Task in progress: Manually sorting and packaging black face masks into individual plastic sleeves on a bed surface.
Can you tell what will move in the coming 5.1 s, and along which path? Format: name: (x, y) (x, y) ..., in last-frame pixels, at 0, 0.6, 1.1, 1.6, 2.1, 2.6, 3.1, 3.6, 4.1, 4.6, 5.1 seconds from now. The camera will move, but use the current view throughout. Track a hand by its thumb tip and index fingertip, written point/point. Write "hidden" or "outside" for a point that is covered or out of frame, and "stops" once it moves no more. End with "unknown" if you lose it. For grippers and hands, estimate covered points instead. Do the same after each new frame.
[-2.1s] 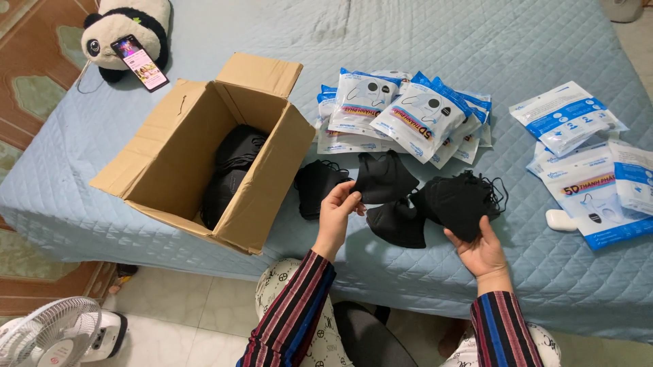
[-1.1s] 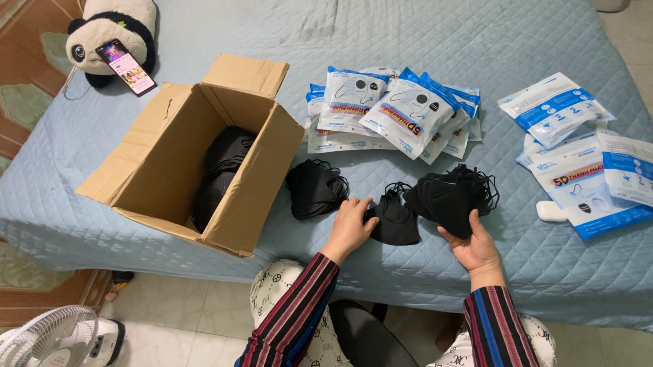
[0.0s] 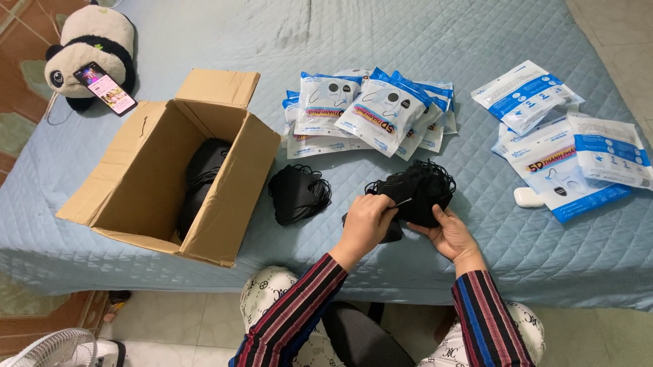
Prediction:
stack of black face masks: (423, 195) (430, 187) (448, 181) (425, 192) (398, 225) (410, 246) (409, 247) (425, 229) (452, 217) (450, 213) (428, 209)
black face mask: (405, 193) (365, 183) (372, 209) (372, 230) (372, 230) (372, 230) (372, 230) (372, 230) (372, 230) hidden hidden
black face mask: hidden hidden hidden hidden hidden (404, 310) (405, 345) (358, 302) (342, 277) (374, 239) (377, 253)
left hand: (395, 209)/(392, 209) (338, 187)/(337, 180) (348, 213)/(346, 207) (357, 215)/(347, 196) (375, 228)/(370, 207) (379, 257)/(367, 232) (375, 262)/(367, 257) (330, 244)/(328, 231) (317, 230)/(317, 218) (348, 221)/(347, 214) (359, 215)/(354, 202)
right hand: (434, 203)/(427, 194) (454, 195)/(440, 187) (467, 195)/(457, 185) (444, 203)/(436, 193) (415, 229)/(401, 218) (432, 254)/(414, 236) (428, 257)/(414, 237) (437, 238)/(429, 228) (473, 229)/(463, 219) (467, 228)/(462, 214) (439, 222)/(436, 208)

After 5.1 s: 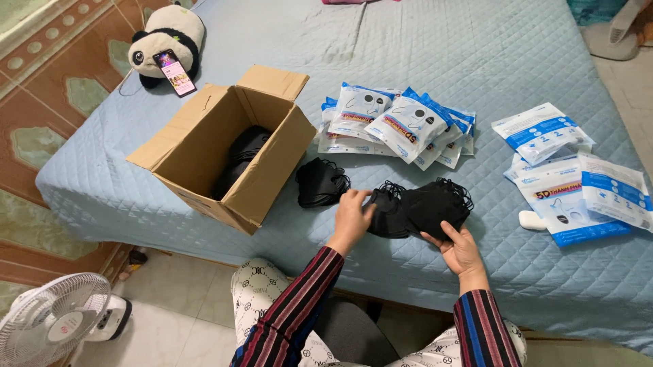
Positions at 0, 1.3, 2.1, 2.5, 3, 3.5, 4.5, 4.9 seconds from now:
black face mask: hidden (410, 205) (370, 204) (364, 197) (368, 191) (377, 213) (355, 217) (355, 217)
left hand: (373, 206)/(370, 193) (411, 219)/(406, 199) (360, 209)/(359, 201) (349, 201)/(350, 192) (353, 199)/(352, 192) (362, 221)/(354, 209) (402, 214)/(392, 196) (398, 218)/(398, 212)
right hand: (444, 221)/(443, 209) (440, 223)/(439, 212) (450, 220)/(447, 210) (457, 220)/(458, 208) (458, 222)/(459, 208) (453, 223)/(454, 208) (443, 226)/(442, 215) (441, 226)/(440, 215)

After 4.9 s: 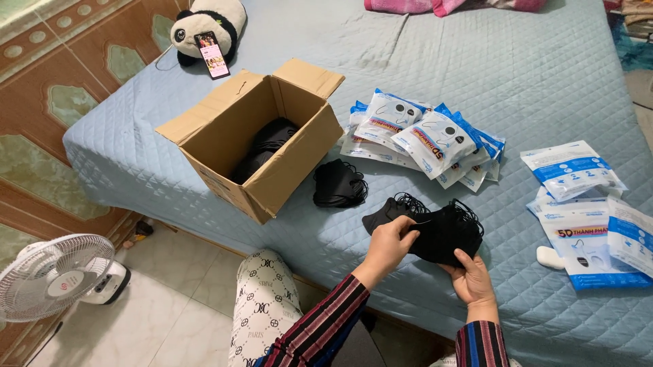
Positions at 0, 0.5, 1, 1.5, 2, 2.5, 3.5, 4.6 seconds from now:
black face mask: (435, 230) (395, 215) (388, 217) (394, 192) (398, 217) (397, 220) stops
black face mask: hidden hidden hidden hidden hidden hidden (435, 233) (378, 206)
left hand: (415, 233)/(416, 227) (374, 210)/(374, 210) (365, 205)/(365, 206) (367, 193)/(365, 189) (373, 226)/(369, 216) (377, 223)/(367, 210) (422, 233)/(420, 221) (369, 207)/(370, 207)

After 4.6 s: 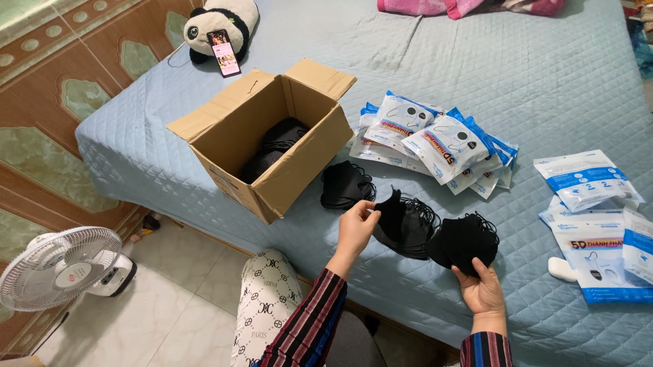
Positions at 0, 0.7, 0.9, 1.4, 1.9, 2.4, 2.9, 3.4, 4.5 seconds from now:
black face mask: (392, 215) (407, 214) (413, 198) (410, 220) (410, 224) (416, 229) (416, 229) (416, 229) hidden
black face mask: hidden hidden hidden hidden hidden hidden (449, 245) (424, 212) (406, 227)
left hand: (378, 212)/(378, 212) (378, 212)/(379, 206) (376, 206)/(375, 200) (379, 225)/(375, 216) (390, 230)/(376, 209) (406, 226)/(402, 211) (434, 243)/(436, 234) (398, 214)/(399, 206) (406, 249)/(382, 203)
right hand: (473, 260)/(476, 247) (483, 257)/(478, 245) (483, 256)/(480, 242) (481, 256)/(480, 243) (480, 257)/(476, 247) (469, 262)/(470, 249) (464, 264)/(462, 248) (484, 257)/(478, 245) (481, 257)/(473, 246)

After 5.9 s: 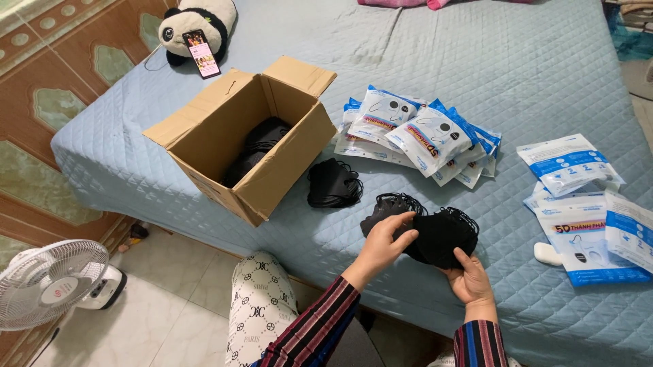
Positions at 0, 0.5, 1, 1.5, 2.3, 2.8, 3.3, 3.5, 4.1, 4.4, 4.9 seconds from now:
black face mask: (438, 238) (436, 242) (436, 243) (421, 238) (395, 217) (389, 189) (395, 218) (396, 219) (404, 220) stops
left hand: (416, 231)/(414, 211) (415, 237)/(415, 231) (412, 246)/(411, 241) (399, 231)/(399, 230) (376, 214)/(377, 215) (362, 198)/(362, 196) (371, 225)/(373, 217) (374, 228)/(373, 215) (399, 219)/(393, 208) (417, 232)/(413, 220) (396, 221)/(400, 216)
right hand: (456, 247)/(452, 237) (452, 247)/(449, 237) (455, 246)/(454, 235) (458, 248)/(454, 234) (468, 243)/(456, 233) (473, 243)/(463, 231) (472, 244)/(467, 231) (467, 243)/(463, 231) (457, 245)/(454, 233) (451, 247)/(449, 234) (463, 245)/(459, 235)

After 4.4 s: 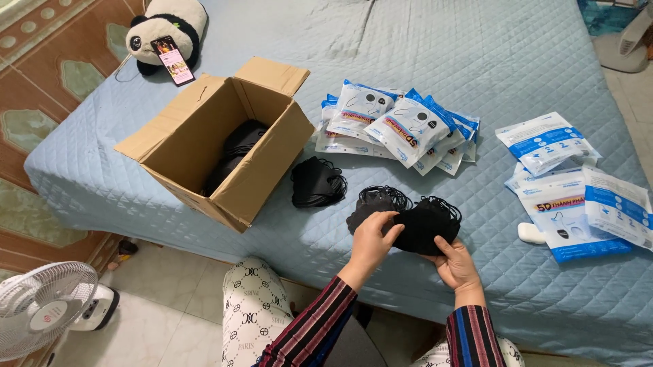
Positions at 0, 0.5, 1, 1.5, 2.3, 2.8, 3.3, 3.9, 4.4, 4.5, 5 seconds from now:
black face mask: (419, 226) (409, 220) (364, 189) (371, 212) (368, 215) (368, 215) (368, 215) (368, 215) hidden hidden hidden
black face mask: hidden hidden hidden hidden (424, 224) (424, 226) (415, 226) (378, 207) (371, 208) (371, 211) (376, 215)
left hand: (401, 225)/(396, 213) (379, 215)/(382, 210) (342, 198)/(343, 192) (349, 223)/(347, 213) (399, 228)/(399, 206) (412, 236)/(408, 220) (396, 226)/(397, 220) (357, 204)/(360, 200) (350, 215)/(351, 203) (350, 222)/(354, 209) (349, 228)/(355, 212)
right hand: (436, 236)/(434, 224) (448, 233)/(443, 223) (469, 228)/(453, 217) (463, 228)/(449, 219) (451, 231)/(443, 224) (446, 233)/(440, 223) (456, 229)/(443, 222) (461, 230)/(446, 220) (458, 230)/(449, 221) (457, 230)/(450, 222) (452, 233)/(448, 230)

